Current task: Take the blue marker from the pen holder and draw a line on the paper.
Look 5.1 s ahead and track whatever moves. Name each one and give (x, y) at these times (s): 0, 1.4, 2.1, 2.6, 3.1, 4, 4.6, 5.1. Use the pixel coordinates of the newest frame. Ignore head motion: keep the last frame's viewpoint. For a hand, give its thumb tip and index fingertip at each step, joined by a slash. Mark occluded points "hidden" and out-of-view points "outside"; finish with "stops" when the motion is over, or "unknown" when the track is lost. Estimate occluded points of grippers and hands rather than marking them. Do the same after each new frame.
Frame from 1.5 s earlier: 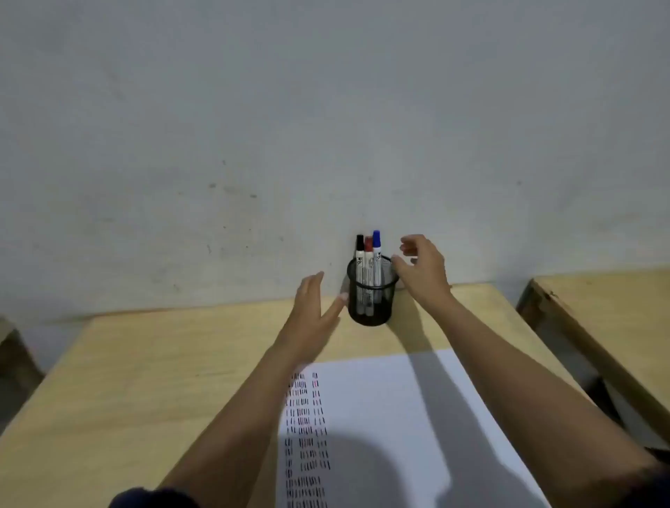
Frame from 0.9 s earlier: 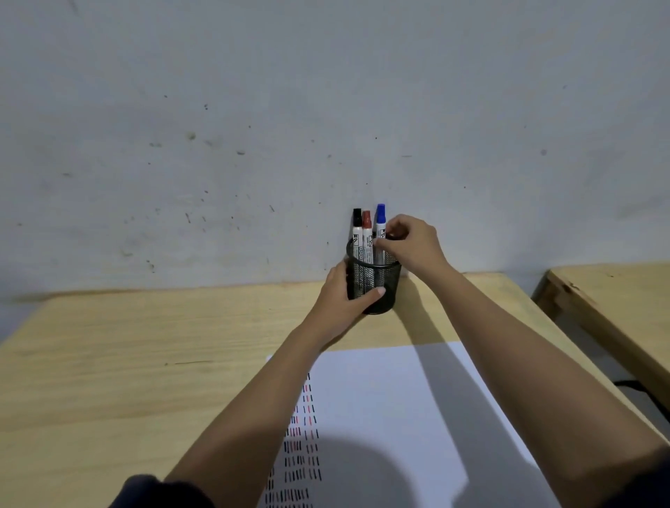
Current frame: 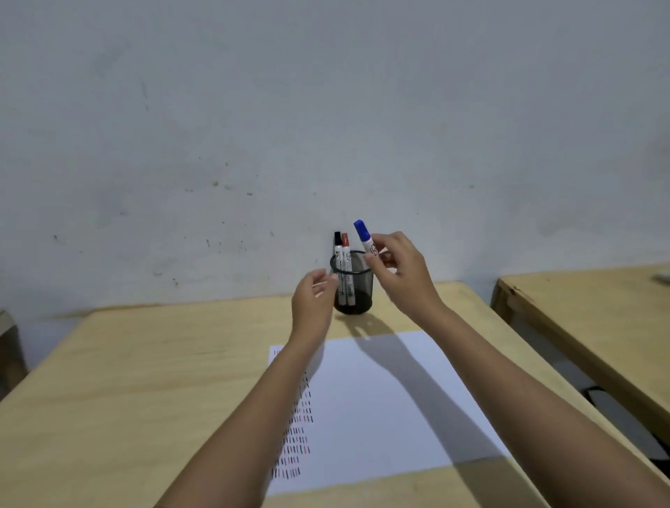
blue marker: (371, 249) (334, 357) (340, 353) (338, 405) (320, 471) (332, 471) (352, 370) (342, 374)
blue marker cap: (361, 229) (296, 357) (246, 358) (245, 368) (245, 368) (245, 368) (246, 362) (298, 344)
left hand: (334, 276)/(327, 271) (290, 357)/(299, 362) (249, 365)/(245, 369) (273, 414)/(268, 388) (274, 430)/(264, 389) (272, 426)/(258, 387) (253, 360)/(260, 358) (298, 338)/(298, 331)
right hand: (366, 254)/(360, 242) (314, 345)/(313, 345) (324, 341)/(324, 341) (310, 381)/(328, 383) (309, 426)/(329, 433) (312, 404)/(332, 409) (347, 336)/(345, 338) (336, 332)/(337, 334)

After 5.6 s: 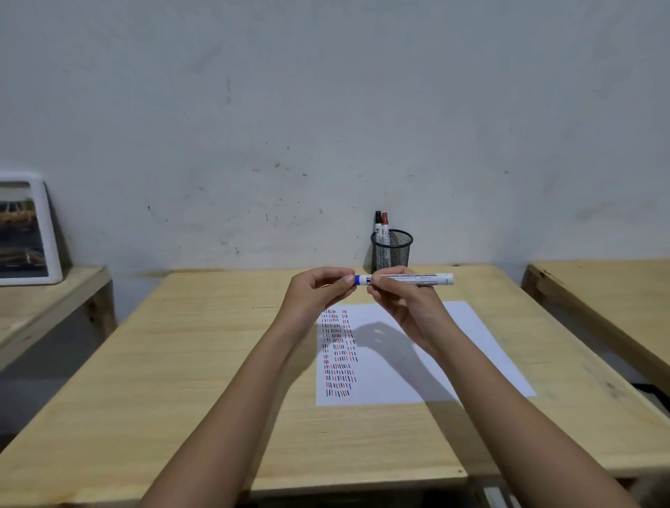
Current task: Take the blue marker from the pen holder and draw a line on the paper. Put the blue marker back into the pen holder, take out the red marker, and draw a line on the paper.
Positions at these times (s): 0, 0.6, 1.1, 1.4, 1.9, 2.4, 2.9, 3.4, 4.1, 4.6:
blue marker: (404, 280) (391, 296) (420, 209) (404, 229) (396, 246) (391, 228) (389, 239) stops
red marker: (386, 239) (386, 239) (386, 239) (386, 239) (386, 239) (386, 239) (385, 239) (400, 205) (392, 270) (374, 287)
blue marker cap: (356, 280) (366, 259) (433, 176) (409, 200) (394, 218) (390, 213) (384, 215) stops
red marker cap: (384, 218) (384, 218) (384, 218) (384, 218) (384, 218) (384, 218) (383, 219) (402, 177) (383, 258) (332, 283)
left hand: (350, 280)/(354, 272) (368, 256)/(366, 250) (385, 250)/(368, 239) (399, 265)/(380, 245) (400, 264)/(384, 246) (399, 262)/(385, 247) (400, 262)/(385, 247) (394, 256)/(382, 245) (380, 253)/(384, 248) (326, 280)/(330, 279)
right hand: (373, 277)/(379, 274) (387, 305)/(385, 292) (413, 212)/(420, 205) (399, 220)/(405, 225) (394, 239)/(395, 232) (391, 233)/(388, 232) (386, 233)/(387, 234) (399, 199)/(402, 191) (391, 272)/(390, 267) (373, 286)/(374, 285)

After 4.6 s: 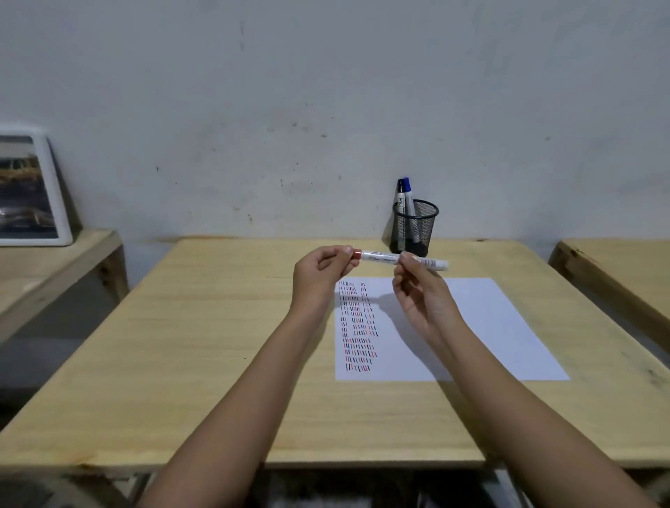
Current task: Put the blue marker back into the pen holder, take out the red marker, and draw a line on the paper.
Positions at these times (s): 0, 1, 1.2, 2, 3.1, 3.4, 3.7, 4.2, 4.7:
red marker: (399, 260) (421, 263) (428, 281) (419, 332) (447, 259) (440, 236) (448, 225) (459, 222) (451, 227)
red marker cap: (355, 253) (322, 273) (328, 275) (328, 275) (328, 275) (351, 257) (376, 238) (404, 233) (397, 237)
left hand: (348, 250)/(352, 250) (338, 275)/(325, 269) (333, 288)/(317, 271) (353, 341)/(336, 307) (342, 289)/(329, 270) (338, 264)/(341, 270) (371, 234)/(372, 233) (396, 232)/(397, 230) (391, 240)/(392, 237)
right hand: (399, 258)/(400, 257) (394, 264)/(397, 265) (398, 286)/(400, 286) (386, 332)/(392, 336) (411, 263)/(412, 266) (408, 244)/(409, 245) (413, 233)/(415, 232) (419, 231)/(422, 232) (403, 241)/(412, 241)

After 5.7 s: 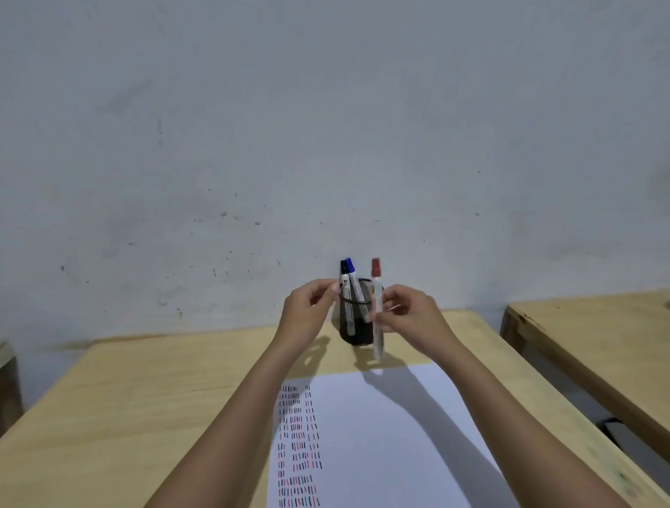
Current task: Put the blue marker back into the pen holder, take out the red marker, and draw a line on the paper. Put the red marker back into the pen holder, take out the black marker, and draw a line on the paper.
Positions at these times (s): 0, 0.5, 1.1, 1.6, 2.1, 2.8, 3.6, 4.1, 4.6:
red marker: (378, 309) (371, 286) (359, 295) stops
black marker: (348, 297) (348, 297) (348, 297) (346, 291) (357, 274) (375, 335) (332, 378) (338, 373) (367, 364)
red marker cap: (376, 268) (374, 258) (353, 271) (345, 277) stops
black marker cap: (343, 267) (343, 267) (343, 267) (341, 267) (356, 246) (357, 303) (286, 377) (280, 391) (251, 404)
left hand: (338, 287)/(344, 285) (370, 324)/(356, 296) (371, 323)/(355, 301) (370, 322)/(355, 301) (371, 322)/(354, 305) (347, 297)/(349, 287) (279, 366)/(284, 367) (272, 379)/(285, 382) (257, 401)/(253, 411)
right hand: (371, 320)/(375, 312) (365, 275)/(370, 281) (353, 294)/(359, 281) (347, 287)/(349, 287) (353, 269)/(356, 268) (368, 331)/(366, 328) (351, 390)/(351, 384) (337, 369)/(333, 372) (348, 369)/(353, 362)

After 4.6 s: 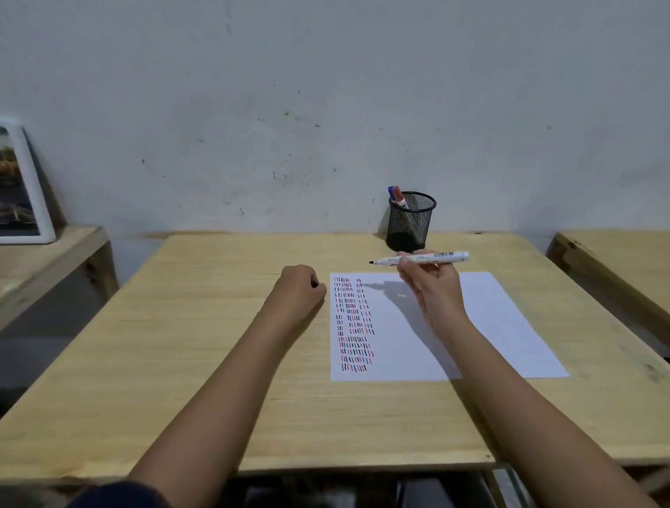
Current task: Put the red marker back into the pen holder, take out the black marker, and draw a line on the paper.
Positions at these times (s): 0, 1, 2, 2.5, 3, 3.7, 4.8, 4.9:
black marker: (420, 259) (414, 314) (432, 309) (441, 272) (448, 258) (443, 258) (413, 236) (419, 222)
black marker cap: (315, 283) (323, 294) (323, 294) (322, 285) (374, 264) (391, 263) (399, 196) (404, 183)
left hand: (319, 282)/(314, 291) (342, 343)/(321, 307) (342, 344)/(321, 307) (326, 284)/(324, 273) (368, 266)/(369, 261) (384, 264)/(388, 257) (399, 185)/(409, 179) (396, 176)/(405, 176)
right hand: (403, 259)/(408, 255) (384, 323)/(394, 327) (399, 313)/(405, 316) (406, 271)/(413, 274) (414, 251)/(413, 248) (403, 253)/(409, 254) (403, 242)/(404, 229) (411, 232)/(410, 220)

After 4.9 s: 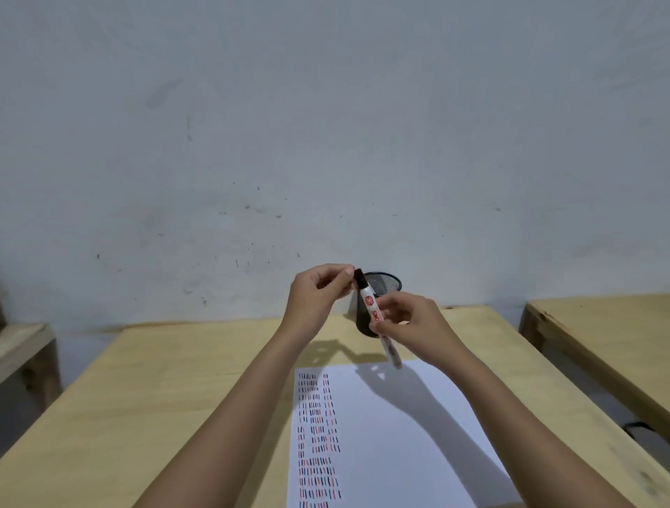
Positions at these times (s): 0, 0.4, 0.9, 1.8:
black marker: (378, 318) (397, 251) (369, 281) (365, 286)
black marker cap: (360, 279) (407, 224) (356, 262) (349, 267)
left hand: (351, 272)/(359, 273) (377, 313)/(372, 297) (385, 312)/(369, 293) (385, 312)/(371, 291)
right hand: (371, 328)/(369, 317) (393, 258)/(400, 244) (374, 284)/(364, 277) (365, 285)/(361, 279)

